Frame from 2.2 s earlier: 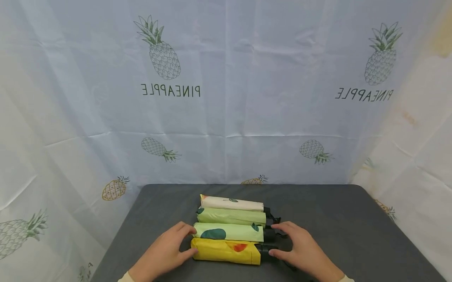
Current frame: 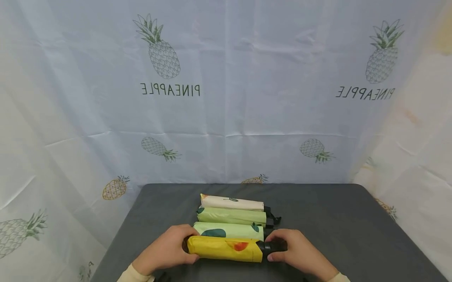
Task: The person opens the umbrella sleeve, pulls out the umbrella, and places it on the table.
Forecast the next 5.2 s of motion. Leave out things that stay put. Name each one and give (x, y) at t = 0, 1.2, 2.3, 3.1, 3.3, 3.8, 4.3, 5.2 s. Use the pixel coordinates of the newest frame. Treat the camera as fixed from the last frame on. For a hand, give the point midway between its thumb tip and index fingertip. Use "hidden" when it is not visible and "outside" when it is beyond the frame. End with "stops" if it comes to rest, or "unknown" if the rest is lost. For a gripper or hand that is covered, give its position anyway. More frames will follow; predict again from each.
yellow umbrella sleeve: (225, 249) (232, 208) stops
black and green folded umbrella: (272, 247) (277, 207) (280, 208) (281, 207) (281, 207) (284, 206) (286, 206) (290, 206)
left hand: (200, 254) (209, 207) stops
right hand: (268, 255) (272, 206) (276, 205) (285, 203) (288, 202) (291, 202) (295, 201) (299, 201)

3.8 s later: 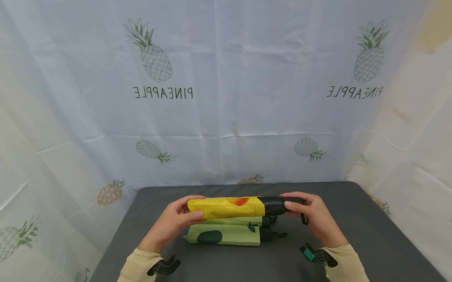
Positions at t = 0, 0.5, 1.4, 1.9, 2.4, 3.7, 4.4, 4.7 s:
yellow umbrella sleeve: (227, 208) (227, 207) (229, 207) (228, 207) (229, 207) (225, 205) (224, 206) (216, 208)
black and green folded umbrella: (278, 205) (280, 205) (285, 205) (286, 204) (286, 204) (293, 203) (299, 206) (302, 208)
left hand: (202, 208) (202, 207) (202, 209) (202, 208) (201, 209) (197, 206) (197, 207) (189, 209)
right hand: (285, 201) (288, 200) (292, 199) (294, 199) (294, 199) (309, 197) (321, 199) (335, 203)

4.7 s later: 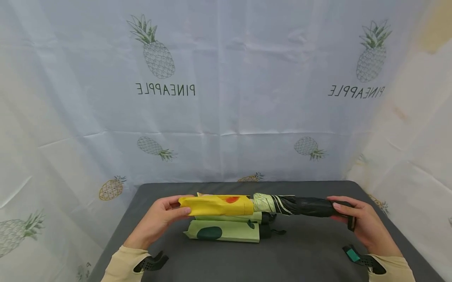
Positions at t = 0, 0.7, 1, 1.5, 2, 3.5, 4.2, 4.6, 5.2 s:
yellow umbrella sleeve: (217, 205) (221, 253) (222, 258) (227, 261) stops
black and green folded umbrella: (302, 206) (310, 201) (308, 200) stops
light green sleeve with dark green spots: (223, 230) (223, 230) (223, 230) (223, 230) (223, 230) (224, 235) (224, 235) (223, 224) (225, 219)
black and green folded umbrella: (266, 232) (266, 232) (266, 232) (266, 232) (266, 232) (263, 234) (265, 233) (267, 223) (271, 217)
left hand: (190, 206) (196, 244) (199, 253) (201, 260) (195, 260) (193, 239) (194, 242) (193, 227) (197, 218)
right hand: (335, 202) (337, 201) (332, 202) (331, 206) (331, 204) (263, 238) (265, 238) (266, 225) (266, 219)

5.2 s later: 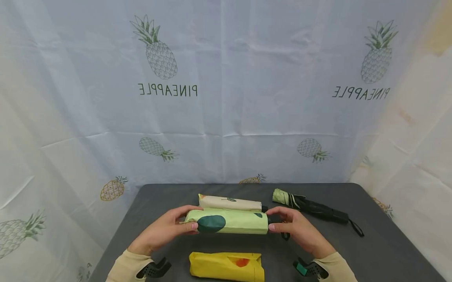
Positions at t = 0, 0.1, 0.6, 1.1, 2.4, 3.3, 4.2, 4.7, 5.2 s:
black and green folded umbrella: (274, 220) (274, 218) (277, 216) (278, 216) (282, 215) (287, 219) (292, 221) (294, 222) (297, 221)
right hand: (269, 222) (269, 221) (270, 217) (273, 216) (284, 210) (300, 212) (307, 214) (313, 215) (318, 216)

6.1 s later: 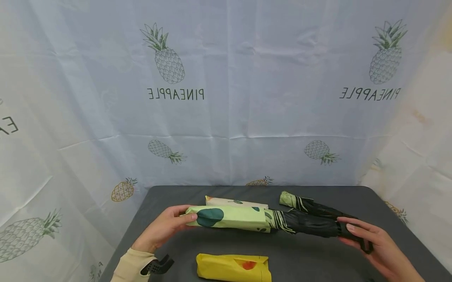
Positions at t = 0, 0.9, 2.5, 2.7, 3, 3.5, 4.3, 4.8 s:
light green sleeve with dark green spots: (227, 217) (227, 244) (234, 249) stops
black and green folded umbrella: (313, 225) (335, 224) (334, 228) stops
green avocado-print umbrella sleeve: (237, 229) (237, 229) (237, 229) (237, 229) (236, 223) (236, 226) (236, 227) (236, 212)
black folded umbrella: hidden (275, 225) (275, 225) (275, 225) (275, 226) (276, 227) (276, 227) (279, 212)
left hand: (197, 216) (199, 237) (200, 214) (204, 219) (206, 222) (205, 225) (203, 228) (203, 211)
right hand: (348, 224) (379, 228) (337, 213) (298, 212) (278, 222) (272, 231) (271, 231) (272, 216)

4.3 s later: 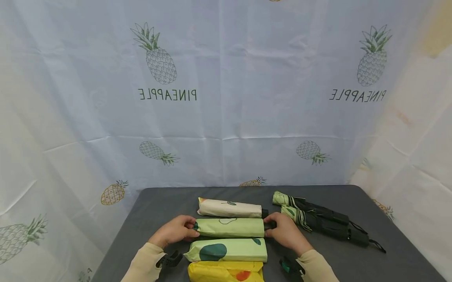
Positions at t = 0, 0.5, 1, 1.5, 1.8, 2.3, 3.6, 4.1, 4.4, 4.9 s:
green avocado-print umbrella sleeve: (230, 228) (229, 213) (226, 215) (226, 215) (226, 215) (225, 213) (223, 213) stops
black folded umbrella: (269, 226) (272, 212) (270, 213) (270, 212) (270, 212) (272, 209) (273, 209) (274, 208) (275, 208) (277, 211)
left hand: (196, 230) (197, 213) (192, 214) (193, 213) (193, 213) (192, 212) (190, 212) stops
right hand: (264, 231) (265, 216) (263, 215) (263, 214) (263, 213) (267, 210) (277, 205) (283, 202) (285, 202) (290, 205)

